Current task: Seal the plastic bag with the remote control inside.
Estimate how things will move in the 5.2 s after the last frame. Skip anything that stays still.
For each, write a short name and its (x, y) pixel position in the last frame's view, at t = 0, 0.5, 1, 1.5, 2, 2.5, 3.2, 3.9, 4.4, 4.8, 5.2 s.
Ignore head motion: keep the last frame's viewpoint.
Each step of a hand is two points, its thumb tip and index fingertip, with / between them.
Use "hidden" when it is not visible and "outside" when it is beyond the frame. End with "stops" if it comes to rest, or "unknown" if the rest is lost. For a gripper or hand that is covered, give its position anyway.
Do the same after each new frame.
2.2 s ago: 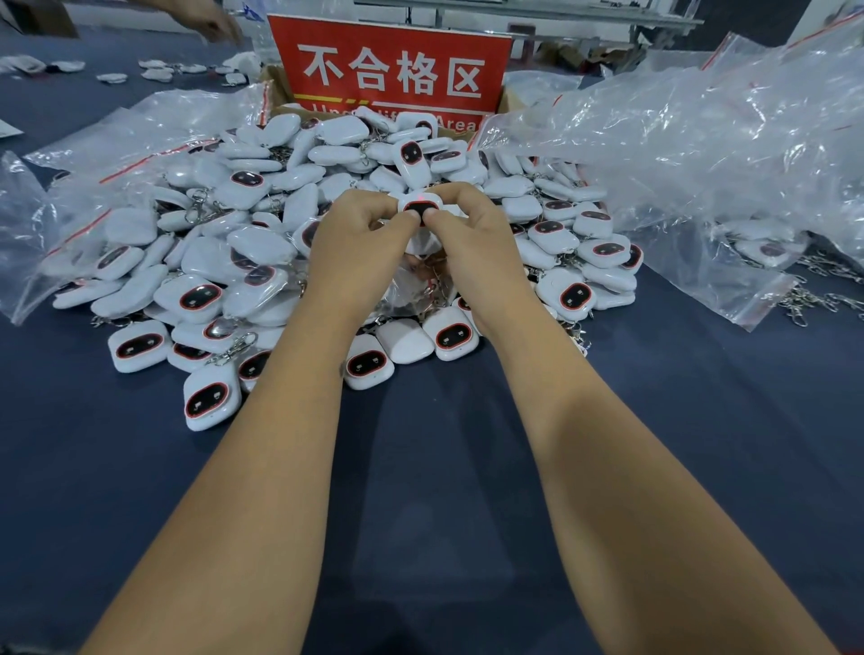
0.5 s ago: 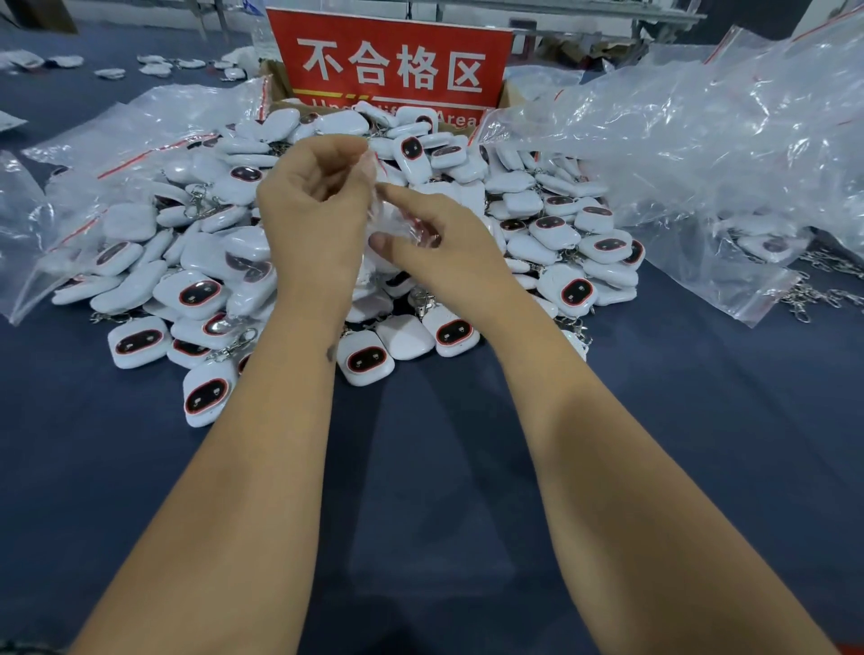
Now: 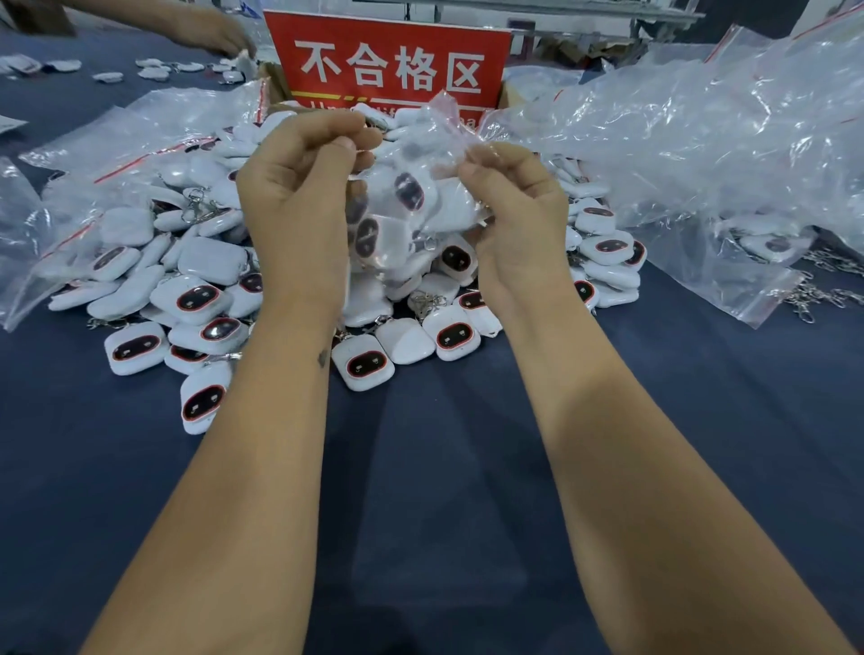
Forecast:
clear zip bag filled with remotes: (408, 216) (444, 311) (433, 303) (432, 297) (428, 286) (428, 288) (427, 287) (428, 292) (431, 294) (430, 293) (529, 269)
left hand: (345, 158)/(365, 136) (438, 192)/(451, 221) (359, 180)/(410, 166) (386, 201)/(410, 212) (373, 191)/(391, 202) (372, 189)/(388, 204) (380, 189)/(387, 201) (389, 194)/(401, 206) (417, 202)/(422, 208) (403, 185)/(428, 200) (523, 139)/(556, 162)
right hand: (450, 179)/(470, 157) (439, 206)/(471, 160) (454, 193)/(453, 205) (469, 194)/(459, 205) (474, 194)/(467, 207) (483, 194)/(475, 204) (471, 194)/(462, 205) (434, 203)/(440, 198) (423, 206)/(431, 197) (428, 203)/(434, 194) (550, 208)/(557, 211)

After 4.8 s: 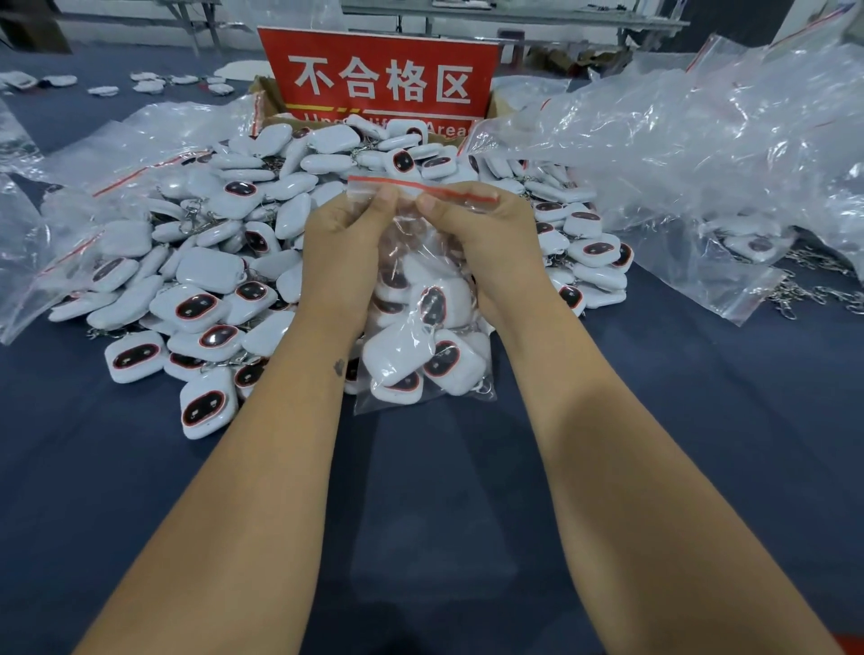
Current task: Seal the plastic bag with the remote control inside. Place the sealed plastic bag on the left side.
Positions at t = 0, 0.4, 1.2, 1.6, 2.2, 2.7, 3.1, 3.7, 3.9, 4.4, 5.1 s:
clear zip bag filled with remotes: (423, 297) (517, 272) (767, 340) stops
clear zip bag with red strip: hidden hidden hidden hidden (553, 137) (536, 134) (456, 185) (441, 172) (421, 186) (382, 181) (387, 172)
left hand: (393, 193)/(417, 206) (506, 147)/(538, 169) (665, 288)/(705, 253) (473, 232)/(497, 211) (419, 225)/(436, 199) (410, 191)/(436, 175) (385, 181)/(376, 171) (383, 222)/(405, 174) (332, 165)/(316, 149) (456, 203)/(451, 187) (443, 195)/(440, 202)
right hand: (418, 209)/(423, 201) (535, 212)/(541, 215) (698, 262)/(683, 239) (502, 229)/(506, 214) (591, 189)/(587, 160) (576, 144)/(585, 97) (423, 226)/(438, 247) (482, 169)/(507, 146) (506, 177)/(496, 193) (457, 229)/(434, 225) (437, 224)/(450, 234)

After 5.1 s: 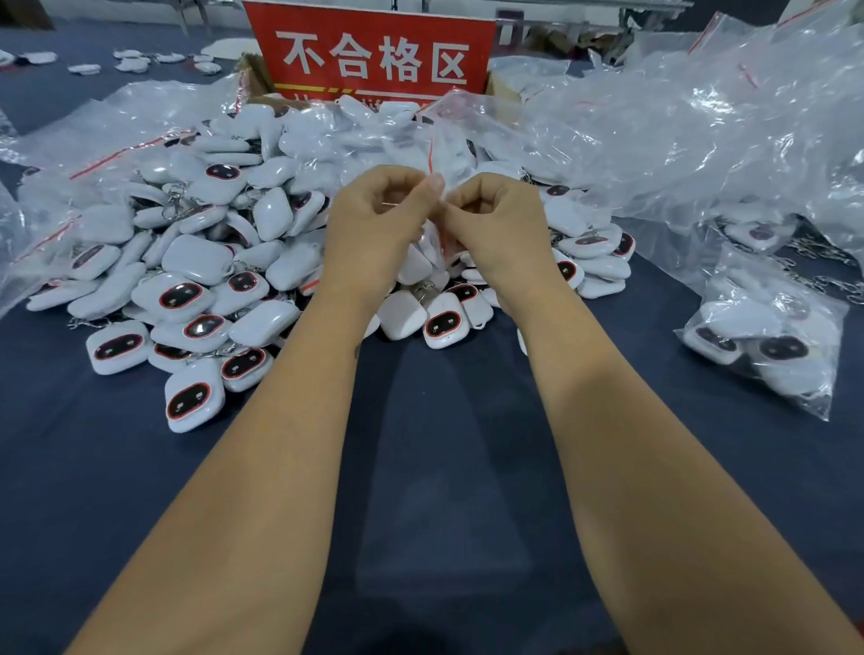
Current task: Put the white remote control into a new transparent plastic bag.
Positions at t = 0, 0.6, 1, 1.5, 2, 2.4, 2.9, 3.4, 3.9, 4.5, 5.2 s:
clear zip bag with red strip: (378, 155) (365, 136) (257, 108) (338, 118) (356, 143) (371, 141) (365, 139) (371, 139) stops
white remote control: hidden (409, 262) (405, 259) (438, 219) (437, 190) (432, 201) (423, 198) stops
left hand: (437, 181)/(434, 188) (357, 162)/(348, 139) (275, 164)/(266, 117) (344, 216)/(392, 204) (391, 216)/(423, 185) (404, 211)/(434, 186) (406, 211)/(421, 190) (423, 208)/(440, 193) (419, 209)/(437, 204) (427, 212)/(446, 209) (419, 202)/(436, 199)
right hand: (431, 211)/(443, 221) (459, 195)/(463, 196) (386, 261)/(401, 240) (456, 199)/(429, 213) (433, 193)/(430, 171) (422, 214)/(427, 190) (429, 219)/(414, 189) (430, 230)/(418, 193) (429, 230)/(417, 191) (439, 205)/(423, 199) (431, 211)/(417, 196)

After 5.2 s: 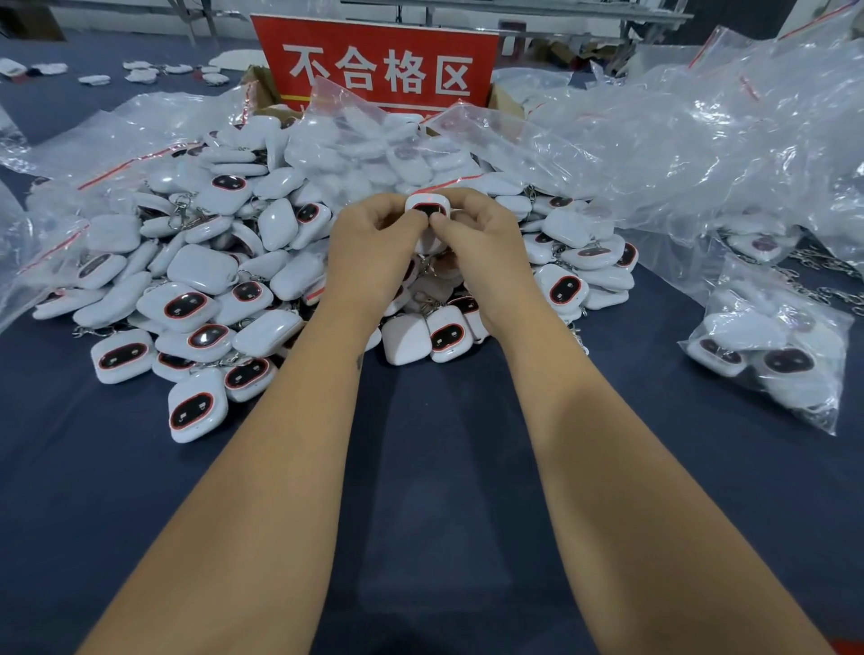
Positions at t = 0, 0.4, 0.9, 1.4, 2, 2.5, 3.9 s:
clear zip bag with red strip: (375, 149) (368, 158) (352, 192) (346, 192) (338, 207) (339, 210) (321, 211)
white remote control: (427, 212) (461, 179) (452, 193) (439, 209) hidden hidden hidden
white remote control: hidden hidden hidden hidden hidden (478, 232) (457, 217)
left hand: (423, 213)/(439, 211) (403, 215)/(391, 184) (406, 221)/(415, 230) (417, 175)/(420, 171) (434, 192)/(445, 177) (396, 228)/(422, 213) (389, 230)/(410, 207)
right hand: (434, 222)/(421, 208) (469, 182)/(475, 176) (454, 198)/(470, 190) (429, 210)/(419, 179) (420, 216)/(408, 188) (512, 240)/(495, 210) (433, 212)/(467, 220)

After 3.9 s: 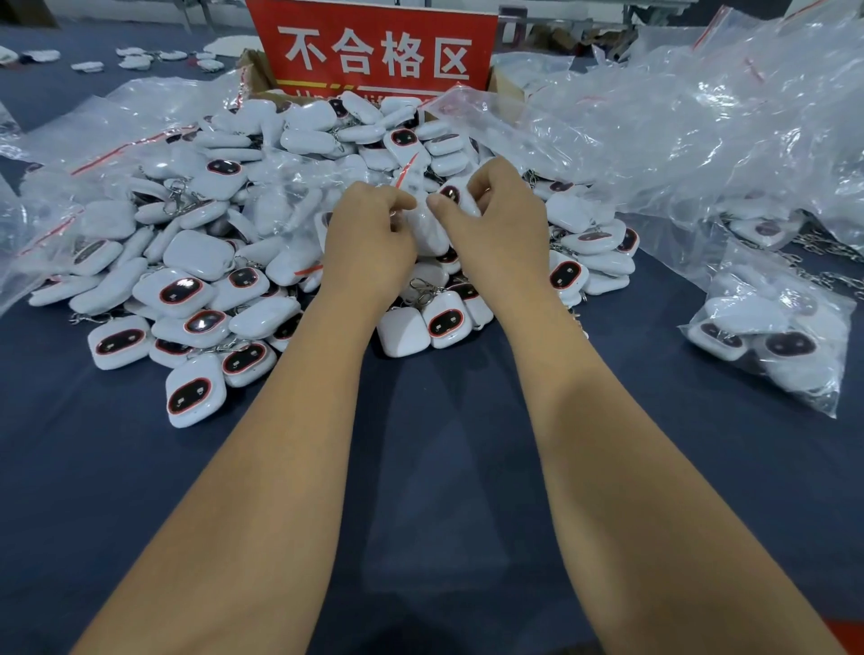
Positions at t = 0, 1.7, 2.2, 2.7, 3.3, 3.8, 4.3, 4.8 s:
clear zip bag with red strip: (317, 196) (321, 190) (321, 190) (323, 190) (320, 192) (317, 194) (301, 200) (298, 197)
white remote control: (455, 200) (430, 198) (428, 198) (452, 197) (428, 190) hidden hidden hidden
left hand: (386, 215)/(408, 192) (421, 196)/(425, 211) (423, 197)/(420, 220) (408, 200)/(432, 210) (398, 182)/(413, 176) (414, 172)/(426, 166) (352, 180)/(365, 179) (355, 204)/(395, 183)
right hand: (431, 195)/(466, 204) (437, 205)/(422, 195) (435, 208)/(417, 192) (461, 181)/(457, 172) (435, 194)/(447, 179) (427, 223)/(391, 204) (450, 238)/(433, 195) (429, 247)/(410, 212)

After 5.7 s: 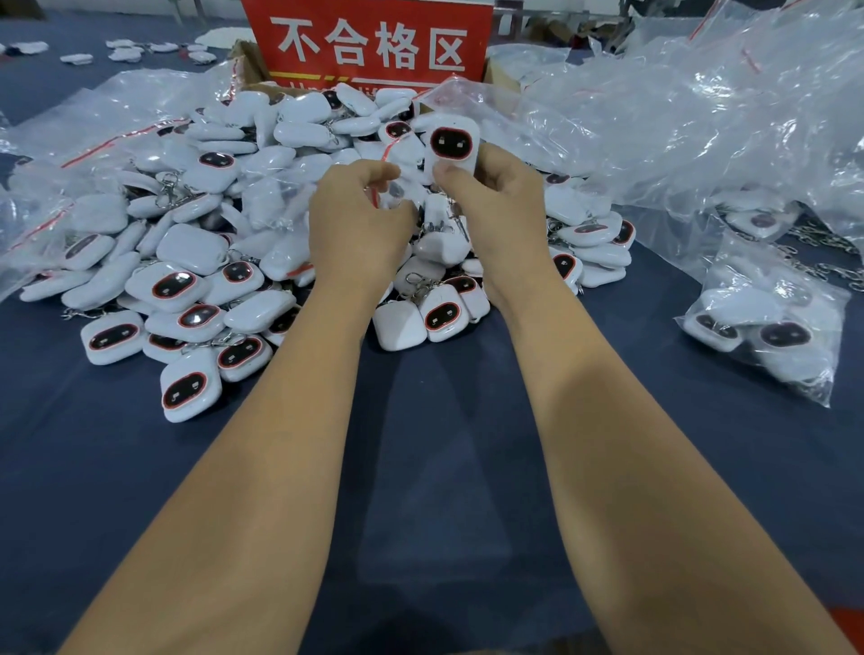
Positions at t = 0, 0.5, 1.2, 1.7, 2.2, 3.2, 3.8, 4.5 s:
white remote control: (451, 150) (424, 189) (427, 188) (426, 191) (423, 191) (423, 184) hidden hidden
left hand: (402, 198)/(396, 161) (389, 182)/(401, 214) (412, 185)/(417, 209) (415, 189)/(417, 210) (413, 187)/(419, 213) (392, 176)/(400, 162) (421, 176)/(433, 149) (359, 199)/(373, 152)
right hand: (439, 171)/(444, 183) (420, 214)/(419, 184) (426, 197)/(413, 181) (428, 202)/(414, 185) (429, 207)/(411, 185) (417, 196)/(429, 179) (430, 203)/(440, 192) (434, 259)/(415, 242)

